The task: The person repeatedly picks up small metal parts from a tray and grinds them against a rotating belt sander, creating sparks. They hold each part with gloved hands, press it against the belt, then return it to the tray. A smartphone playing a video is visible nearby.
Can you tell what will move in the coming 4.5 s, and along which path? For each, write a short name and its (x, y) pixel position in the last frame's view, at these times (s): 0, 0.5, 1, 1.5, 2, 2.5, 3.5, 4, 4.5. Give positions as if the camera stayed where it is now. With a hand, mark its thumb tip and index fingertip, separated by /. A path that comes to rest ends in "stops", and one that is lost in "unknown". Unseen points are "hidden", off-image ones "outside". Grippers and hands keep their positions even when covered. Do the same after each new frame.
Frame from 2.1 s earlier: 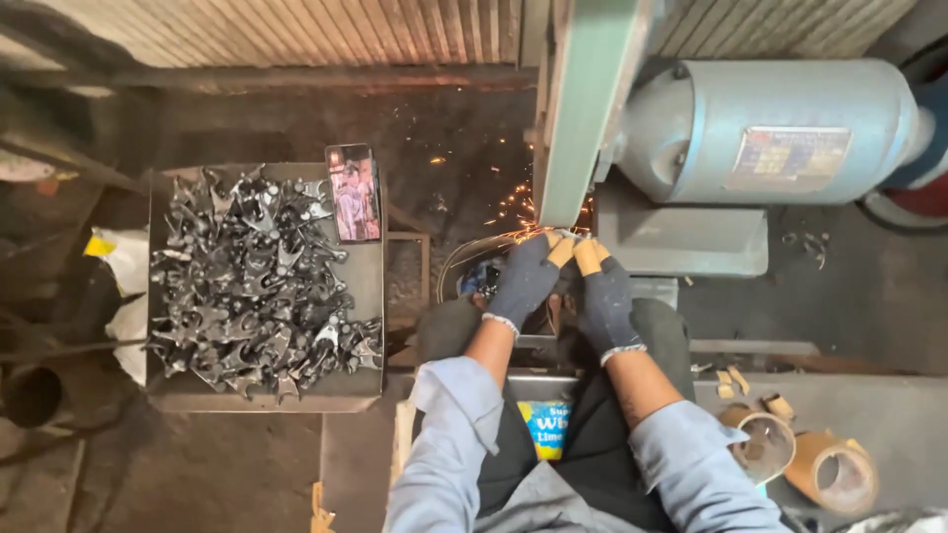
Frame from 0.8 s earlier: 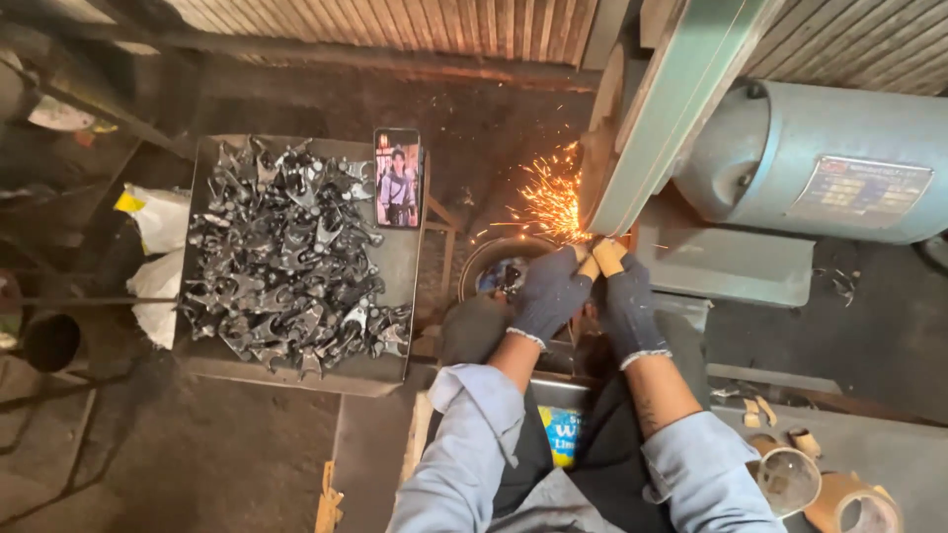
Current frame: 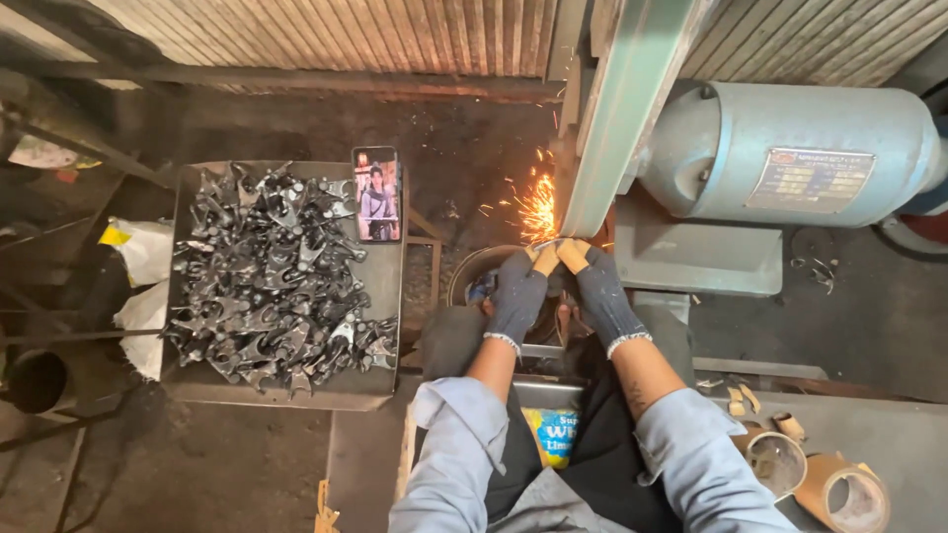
small forked metal part: (554, 241) (562, 238) (591, 268) (588, 252) (595, 284) (602, 307) (579, 264) (603, 261) (598, 250)
left hand: (544, 260)/(545, 253) (554, 251)/(556, 246) (591, 293)/(589, 278) (599, 268)/(610, 256) (592, 318)/(590, 281) (606, 339)/(606, 299) (589, 299)/(597, 276) (596, 280)/(600, 289) (577, 283)/(556, 251)
right hand: (564, 244)/(552, 249) (570, 244)/(558, 248) (593, 286)/(597, 275) (585, 281)/(578, 253) (576, 311)/(577, 278) (595, 341)/(588, 310) (580, 273)/(568, 264) (614, 264)/(594, 267) (624, 252)/(618, 241)

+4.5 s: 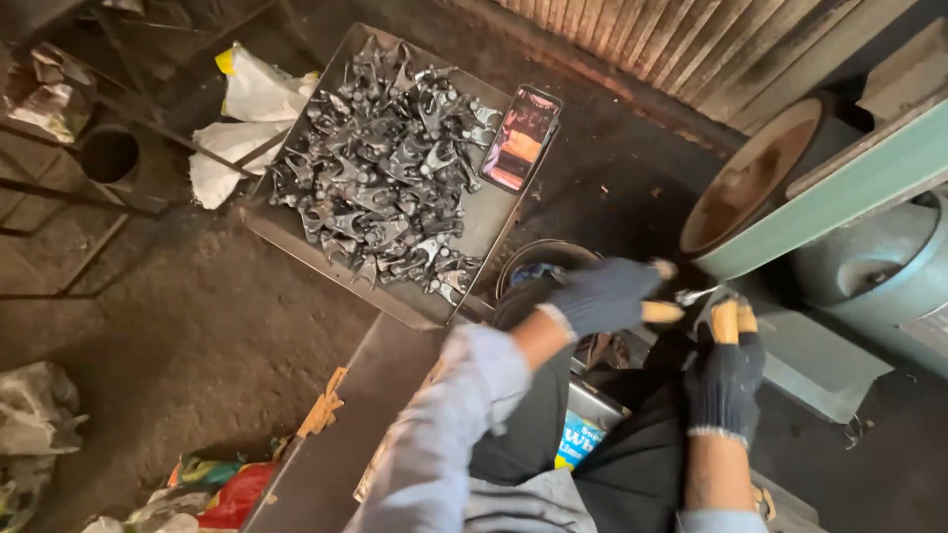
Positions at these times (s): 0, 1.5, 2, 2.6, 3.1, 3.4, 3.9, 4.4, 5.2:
small forked metal part: hidden hidden hidden hidden hidden hidden (465, 225) (610, 327) (673, 303)
left hand: (667, 314)/(657, 275) (473, 280)/(464, 260) (475, 280)/(462, 261) (477, 281)/(462, 259) (476, 281)/(460, 262) (474, 277)/(466, 261) (463, 240)/(464, 229) (591, 329)/(591, 307) (670, 313)/(648, 308)
right hand: (727, 309)/(722, 296) (542, 378)/(546, 367) (541, 387)/(541, 367) (546, 376)/(553, 372) (544, 368)/(544, 361) (545, 370)/(554, 370) (567, 366)/(583, 343) (622, 345)/(613, 321) (676, 308)/(643, 325)

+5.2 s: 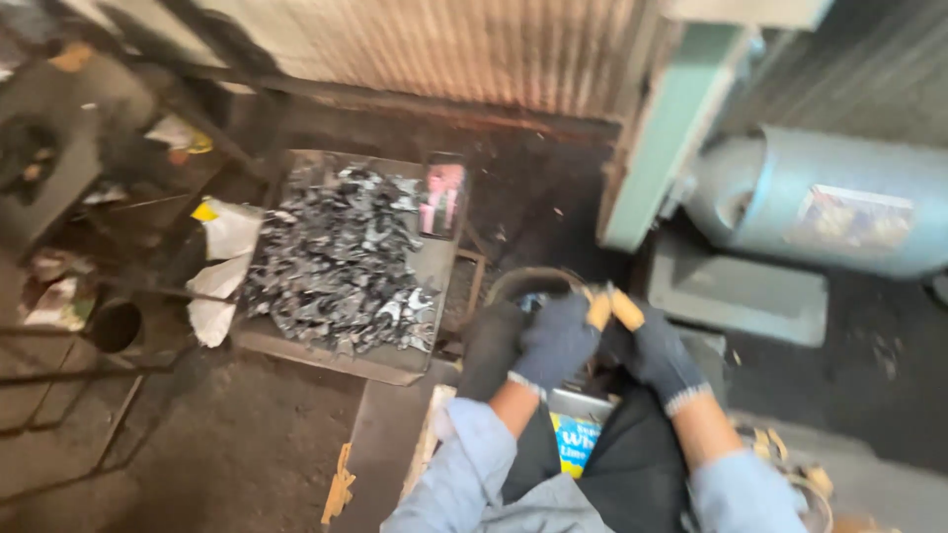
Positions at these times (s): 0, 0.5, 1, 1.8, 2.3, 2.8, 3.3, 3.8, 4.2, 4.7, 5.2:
small forked metal part: (609, 292) (618, 266) (652, 265) (617, 318) (603, 340) (586, 337) (603, 324) (597, 326) stops
left hand: (605, 300)/(592, 303) (614, 274)/(618, 270) (650, 274)/(659, 275) (616, 336)/(614, 325) outside outside (604, 338)/(601, 329) (600, 344)/(592, 339) (593, 352)/(585, 344) (600, 347)/(596, 343) (598, 344)/(591, 340)
right hand: (614, 295)/(594, 320) (633, 280)/(625, 277) (660, 269)/(659, 260) (630, 316)/(629, 305) (617, 333)/(609, 324) (600, 328)/(595, 318) (614, 323)/(609, 312) (607, 325)/(609, 313) (597, 328)/(605, 314) (603, 328)/(619, 314) (601, 323)/(608, 312)

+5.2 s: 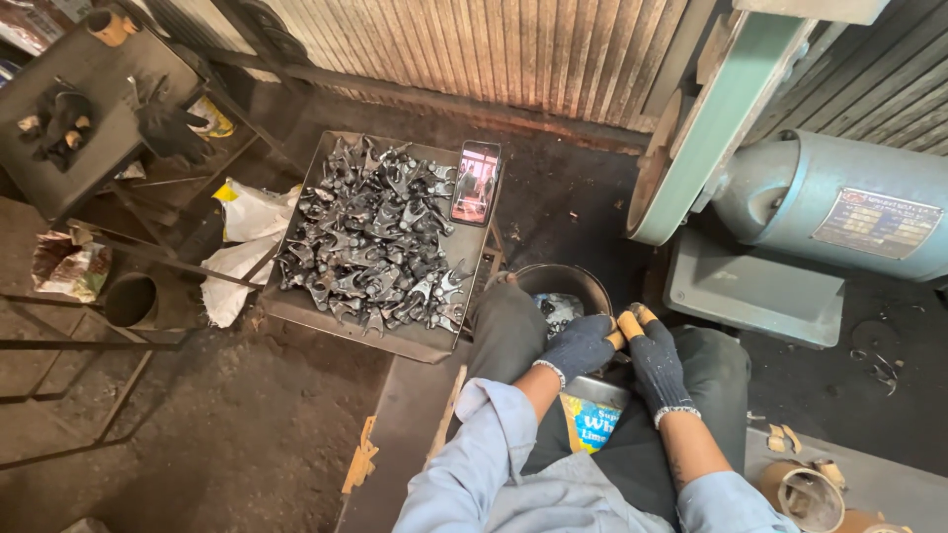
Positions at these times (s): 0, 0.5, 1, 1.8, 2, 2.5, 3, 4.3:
small forked metal part: (618, 324) (617, 317) (623, 318) (647, 265) (641, 265) (647, 273) (649, 259) (610, 324)
left hand: (622, 336)/(614, 334) (618, 335)/(610, 329) (625, 333)/(617, 329) (631, 290)/(628, 284) (640, 284)/(628, 285) (639, 285)/(648, 283) (650, 264)/(649, 268) (610, 352)/(606, 330)
right hand: (627, 316)/(632, 308) (624, 313)/(631, 303) (634, 316)/(629, 310) (646, 265)/(650, 271) (648, 263)/(633, 267) (652, 280)/(647, 269) (656, 267)/(640, 264) (605, 326)/(606, 347)

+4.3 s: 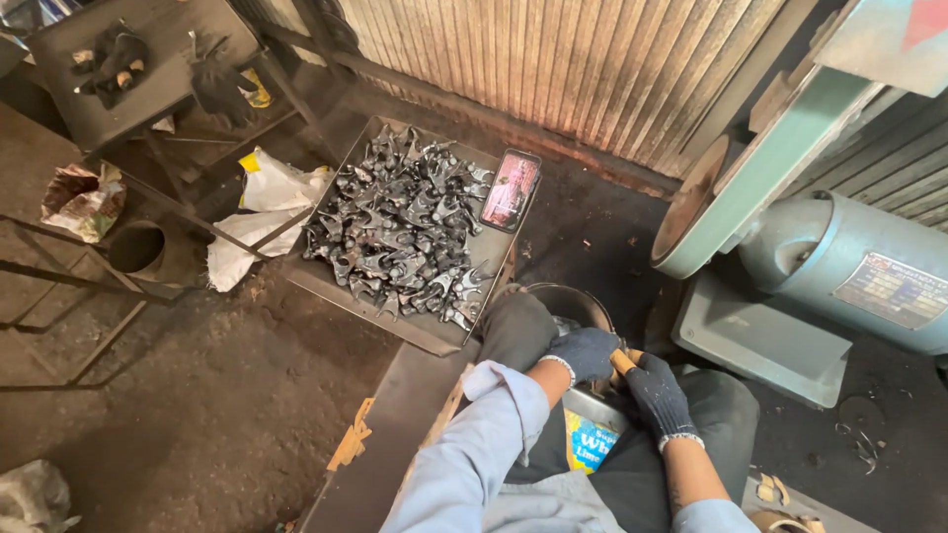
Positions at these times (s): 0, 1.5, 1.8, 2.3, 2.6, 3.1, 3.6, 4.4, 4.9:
small forked metal part: (619, 352) (617, 355) (627, 339) (661, 301) (657, 310) (654, 353) (657, 304) (654, 296) (698, 301)
left hand: (615, 380)/(613, 358) (609, 376)/(610, 357) (614, 367)/(617, 349) (670, 314)/(681, 311) (655, 319)/(669, 318) (670, 388)/(674, 342) (657, 303)/(668, 314) (637, 322)/(647, 318) (689, 315)/(693, 329)
right hand: (615, 353)/(612, 374) (611, 355)/(611, 377) (625, 349)/(625, 356) (652, 318)/(651, 300) (641, 323)/(650, 318) (634, 392)/(638, 355) (643, 321)/(646, 304) (661, 301)/(648, 295) (707, 313)/(695, 312)

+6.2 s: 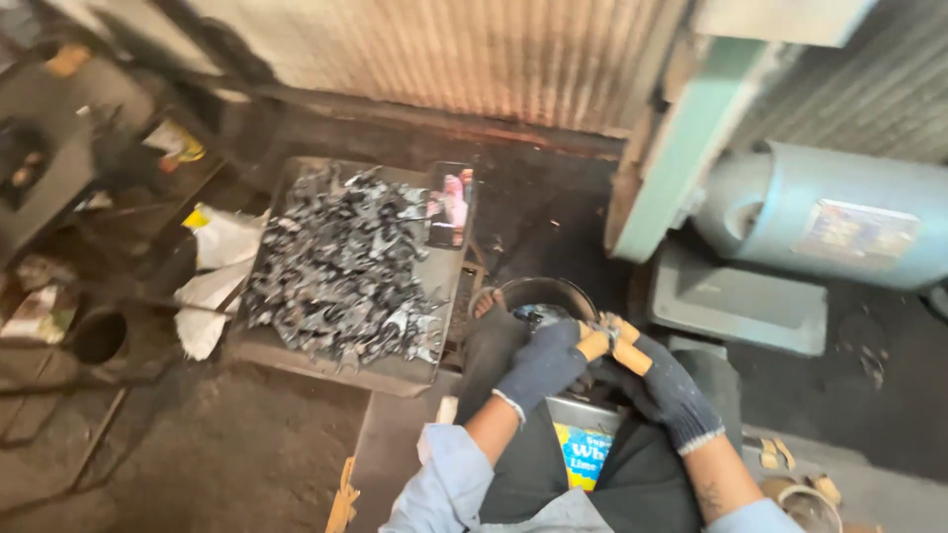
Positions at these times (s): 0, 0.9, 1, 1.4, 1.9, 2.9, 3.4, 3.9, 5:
small forked metal part: (609, 332) (629, 276) (640, 276) (651, 315) (630, 333) hidden hidden hidden hidden
small forked metal part: hidden hidden hidden hidden hidden hidden (432, 282) (637, 396) hidden
left hand: (597, 345)/(593, 349) (620, 287)/(628, 283) (631, 286)/(636, 279) (627, 355)/(602, 306) (626, 369)/(621, 344) (577, 364)/(570, 338) (450, 295)/(442, 289) (614, 399)/(608, 364) (411, 350)/(415, 329)
right hand: (622, 339)/(600, 328) (638, 287)/(627, 283) (644, 285)/(642, 279) (683, 305)/(672, 297) (640, 342)/(638, 324) unknown

